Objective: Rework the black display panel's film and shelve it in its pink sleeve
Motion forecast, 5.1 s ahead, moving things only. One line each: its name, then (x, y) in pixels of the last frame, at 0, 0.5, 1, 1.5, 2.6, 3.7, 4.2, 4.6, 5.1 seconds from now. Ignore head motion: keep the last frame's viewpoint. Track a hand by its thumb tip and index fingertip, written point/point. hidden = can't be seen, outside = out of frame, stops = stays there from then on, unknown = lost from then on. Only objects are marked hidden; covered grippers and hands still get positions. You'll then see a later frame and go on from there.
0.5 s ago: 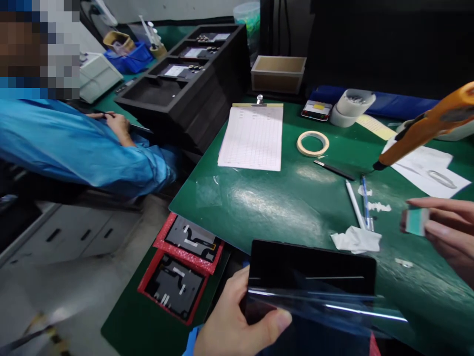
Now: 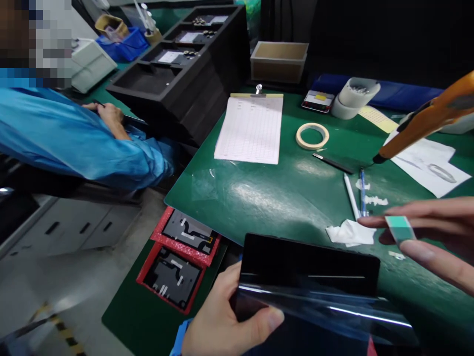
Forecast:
small green and white eraser: (403, 226) (389, 239) (371, 254) (355, 248) hidden (336, 243) (346, 246) (344, 243) (366, 253)
left hand: (285, 316)/(281, 291) (286, 299)/(278, 284) (287, 304)/(280, 288) (286, 305)/(281, 289) (284, 301)/(277, 291) (292, 307)/(284, 296) stops

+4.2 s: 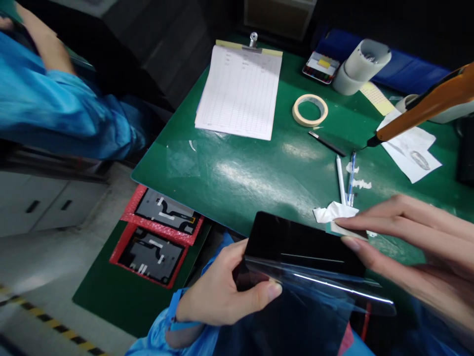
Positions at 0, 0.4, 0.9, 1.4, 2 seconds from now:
small green and white eraser: (344, 229) (342, 227) (362, 236) (334, 227) (342, 230)
right hand: (355, 239)/(338, 227) (357, 234)/(341, 223) (365, 243)/(349, 229) (347, 237)/(330, 225) (346, 238)/(332, 227)

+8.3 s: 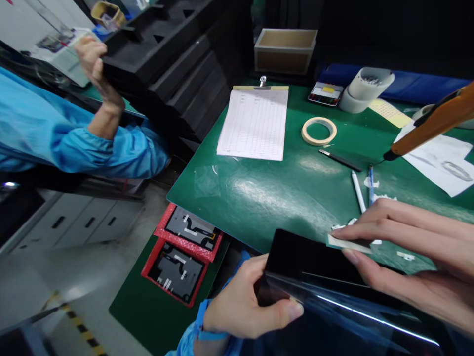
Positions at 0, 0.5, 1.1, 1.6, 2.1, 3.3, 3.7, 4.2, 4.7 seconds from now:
black display panel with clear film: (337, 311) (287, 294) (296, 295) (312, 307) (326, 322) outside outside (317, 333) (315, 293)
small green and white eraser: hidden (356, 225) (334, 223) stops
crumpled white wipe: (348, 226) (348, 226) (394, 235) (367, 256) (282, 226) (453, 300) outside outside (450, 201)
left hand: (307, 310)/(296, 294) (278, 277)/(268, 266) (288, 280)/(280, 267) (303, 301)/(289, 289) (318, 320)/(299, 299) outside/(293, 318) outside/(293, 307) (313, 321)/(293, 285) (315, 280)/(291, 256)

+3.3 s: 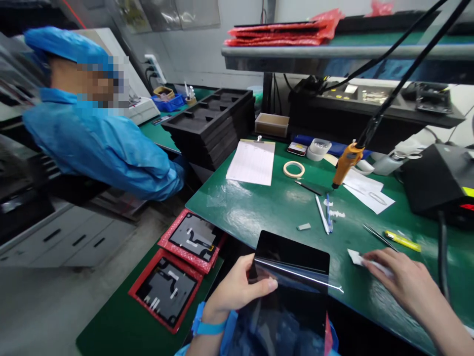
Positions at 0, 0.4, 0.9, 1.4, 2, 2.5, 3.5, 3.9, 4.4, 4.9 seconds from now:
black display panel with clear film: (289, 295) (288, 296) (284, 278) (283, 251) (268, 233) (277, 233) (248, 226) (245, 220) (262, 219) (264, 224)
crumpled white wipe: (361, 260) (370, 266) (346, 244) (332, 195) (315, 203) (297, 185) (329, 219) (342, 232) (342, 232) hidden
left hand: (282, 284)/(271, 277) (280, 281)/(272, 273) (280, 263)/(272, 258) (281, 237)/(271, 238) (271, 218)/(263, 219) (278, 218)/(269, 216) (240, 201)/(243, 217) (251, 198)/(243, 218) (271, 185)/(255, 211) (258, 183)/(243, 208)
right hand: (366, 263)/(363, 261) (355, 263)/(352, 252) (353, 246)/(349, 249) (336, 198)/(334, 204) (324, 202)/(320, 211) (304, 183)/(301, 191) (289, 204)/(291, 209) (263, 182)/(264, 183) (278, 184)/(278, 187) (325, 187)/(325, 194)

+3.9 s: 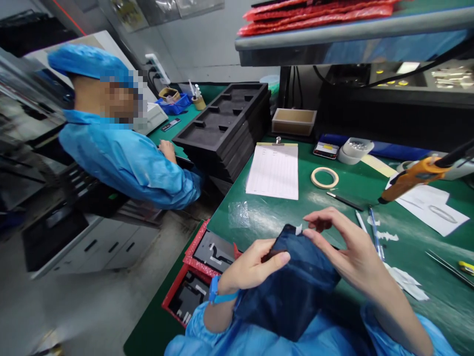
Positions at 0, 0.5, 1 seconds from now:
black display panel with clear film: (289, 282) (310, 278) (306, 272)
left hand: (296, 252)/(279, 263) (315, 226)/(292, 252) (295, 218)/(274, 241)
right hand: (307, 227)/(305, 223) (325, 226)/(326, 232) (389, 224)/(387, 231)

